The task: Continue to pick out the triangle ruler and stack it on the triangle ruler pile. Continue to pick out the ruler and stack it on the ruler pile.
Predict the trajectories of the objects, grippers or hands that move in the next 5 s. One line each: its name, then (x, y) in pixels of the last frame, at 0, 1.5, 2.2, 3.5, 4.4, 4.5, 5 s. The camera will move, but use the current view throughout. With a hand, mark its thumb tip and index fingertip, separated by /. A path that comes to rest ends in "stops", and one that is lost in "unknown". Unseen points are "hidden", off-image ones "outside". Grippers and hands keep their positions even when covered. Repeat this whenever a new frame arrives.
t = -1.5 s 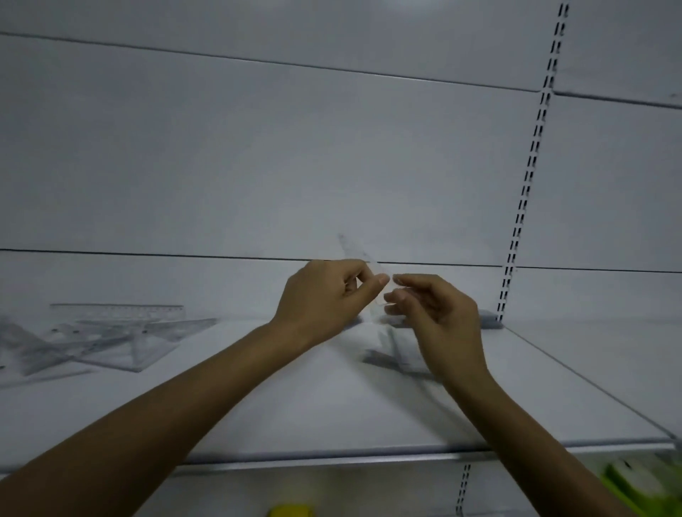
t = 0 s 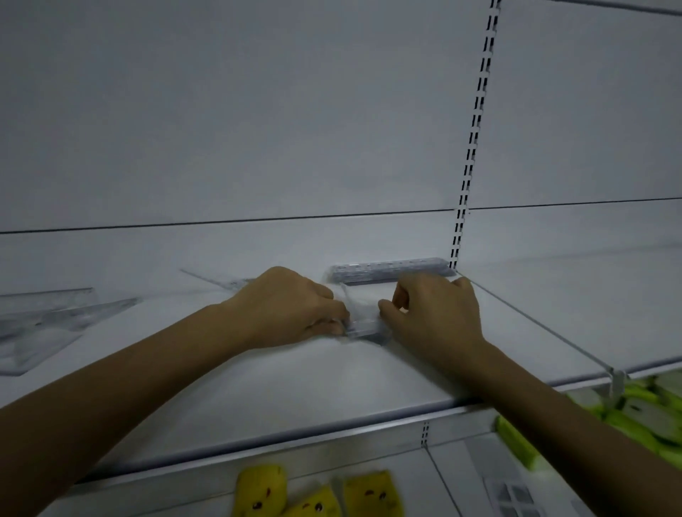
clear straight ruler: (229, 287) hidden (356, 204) (383, 266) stops
left hand: (345, 323)/(342, 324) (349, 207)/(345, 216) (318, 176)/(317, 188) (383, 330)/(387, 304) (388, 304)/(382, 271) (368, 276)/(360, 248) outside/(20, 262)
right hand: (385, 293)/(399, 306) (342, 263)/(332, 250) (404, 214)/(395, 202) (403, 255)/(411, 244) (382, 254)/(382, 253) (371, 252)/(372, 242) (77, 335)/(104, 282)

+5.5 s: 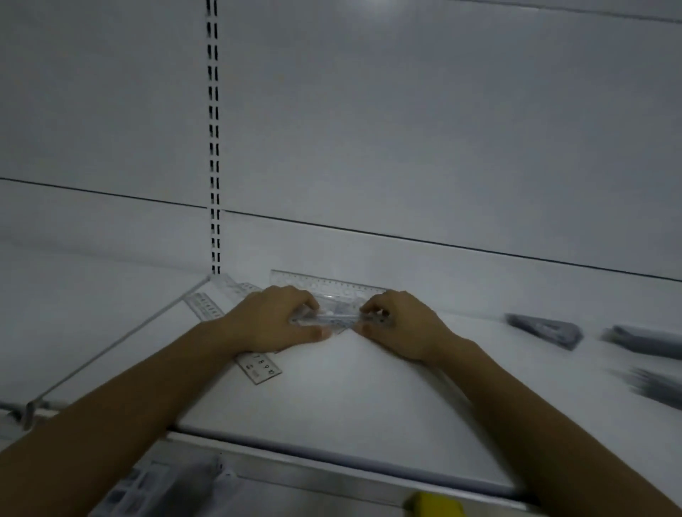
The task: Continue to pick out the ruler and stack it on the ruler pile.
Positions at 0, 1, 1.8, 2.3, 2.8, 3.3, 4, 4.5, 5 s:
clear small triangle ruler: hidden (366, 271) (637, 309) (556, 322) (549, 328) stops
clear numbered straight ruler: hidden (283, 266) (540, 300) (514, 299) (524, 299) outside outside outside outside
left hand: (333, 335)/(321, 310) (306, 267)/(332, 253) (571, 294)/(584, 284) (510, 305)/(532, 280) (554, 291)/(552, 285) (624, 297)/(615, 301) (644, 317)/(624, 315) (618, 307)/(585, 302) (433, 294)/(412, 283)
right hand: (353, 322)/(361, 311) (387, 279)/(384, 296) (662, 299)/(659, 304) (582, 309)/(584, 313) (603, 292)/(601, 251) outside outside outside (445, 335)/(441, 305)

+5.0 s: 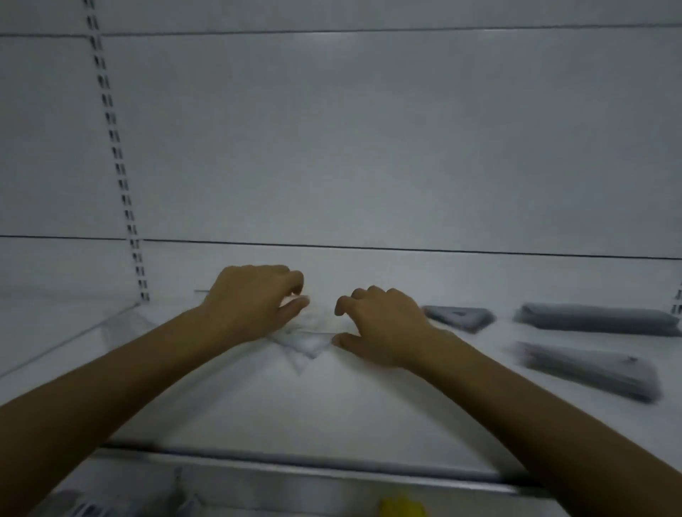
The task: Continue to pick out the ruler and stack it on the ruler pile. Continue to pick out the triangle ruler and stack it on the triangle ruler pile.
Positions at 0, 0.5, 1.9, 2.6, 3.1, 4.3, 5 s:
clear stencil ruler: (249, 299) (249, 299) (252, 297) (219, 362) stops
clear small triangle ruler: hidden hidden hidden hidden (306, 336) (457, 252) (466, 309)
left hand: (314, 293)/(302, 285) (153, 369)/(183, 320) (200, 296)/(190, 301) (235, 292)/(237, 297) (286, 346)/(293, 309) (408, 262)/(419, 272) (408, 281)/(420, 286)
right hand: (329, 330)/(334, 303) (268, 317)/(284, 293) (281, 303)/(299, 317) (299, 265)/(302, 283) (292, 346)/(315, 324) (477, 239)/(466, 250) (461, 284)/(476, 298)

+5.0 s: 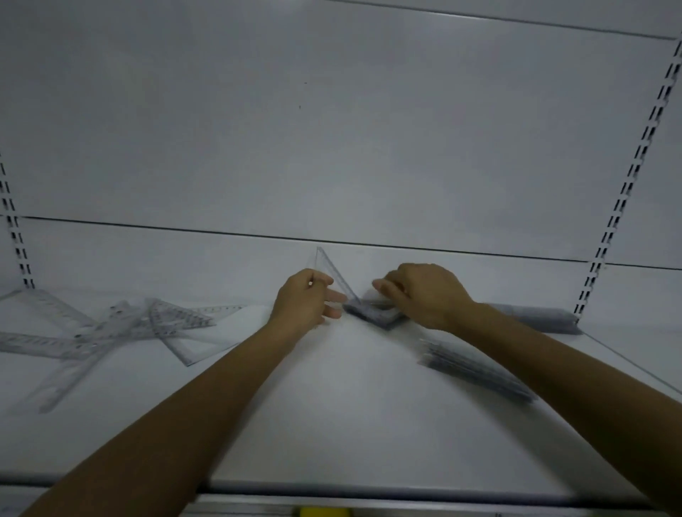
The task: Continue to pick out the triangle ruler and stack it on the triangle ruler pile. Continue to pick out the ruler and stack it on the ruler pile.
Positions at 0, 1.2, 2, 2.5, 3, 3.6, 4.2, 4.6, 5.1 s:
clear small triangle ruler: (328, 279) (378, 311) (380, 311) (363, 307) (380, 311) stops
clear long triangle ruler: hidden hidden hidden hidden hidden (148, 329) (282, 309) (255, 295) (268, 277)
left hand: (320, 276)/(333, 282) (374, 327)/(375, 303) (375, 333)/(376, 314) (352, 330)/(352, 307) (114, 362)/(122, 317) (73, 361)/(102, 327) (194, 342)/(206, 321) (217, 331)/(250, 315) (194, 306)/(205, 303)
right hand: (372, 280)/(391, 295) (387, 313)/(381, 307) (411, 315)/(398, 323) (360, 297)/(362, 314) (149, 349)/(192, 332) (196, 294)/(208, 299) (284, 290)/(294, 290) (270, 299)/(284, 287) (278, 286)/(279, 284)

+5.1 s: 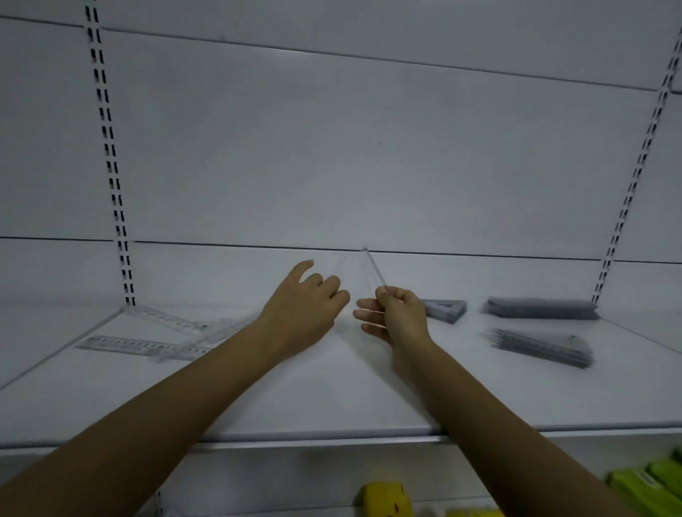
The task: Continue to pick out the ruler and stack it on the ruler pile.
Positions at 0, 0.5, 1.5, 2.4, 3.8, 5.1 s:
clear long triangle ruler: (375, 282) (523, 274) (590, 344) hidden hidden hidden
clear long triangle ruler: (332, 279) (417, 309) (468, 278) (529, 319) (534, 344) (528, 344)
left hand: (312, 310)/(323, 306) (433, 297)/(473, 259) (485, 249)/(488, 247) (563, 313)/(550, 294) (555, 358)/(552, 332) (550, 348)/(548, 331)
right hand: (382, 289)/(378, 288) (542, 273)/(532, 264) (567, 323)/(545, 297) (586, 306)/(587, 322) (589, 346)/(588, 333) (571, 350)/(556, 343)

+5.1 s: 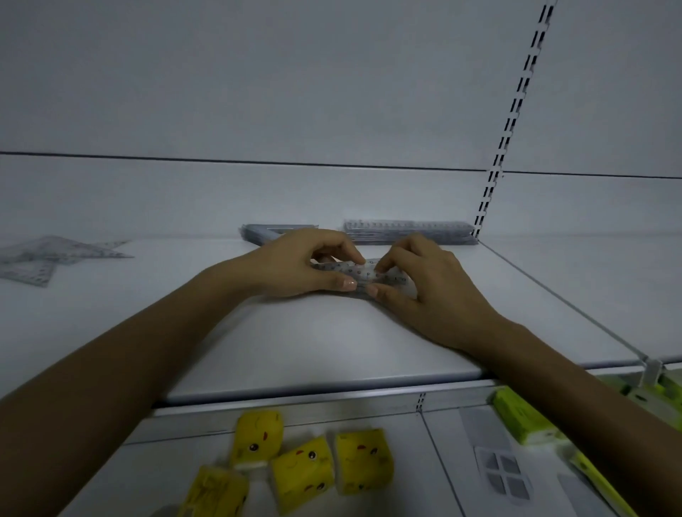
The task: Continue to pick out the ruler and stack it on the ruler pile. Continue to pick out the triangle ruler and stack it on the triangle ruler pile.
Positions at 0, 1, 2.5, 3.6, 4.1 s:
clear numbered triangle ruler: hidden outside (40, 198) outside (223, 186)
left hand: (358, 282)/(366, 260) outside outside outside (208, 147)/(203, 156)
right hand: (369, 284)/(377, 275) (0, 248)/(72, 213) (84, 202)/(76, 187) (48, 179)/(12, 184) (247, 169)/(249, 166)

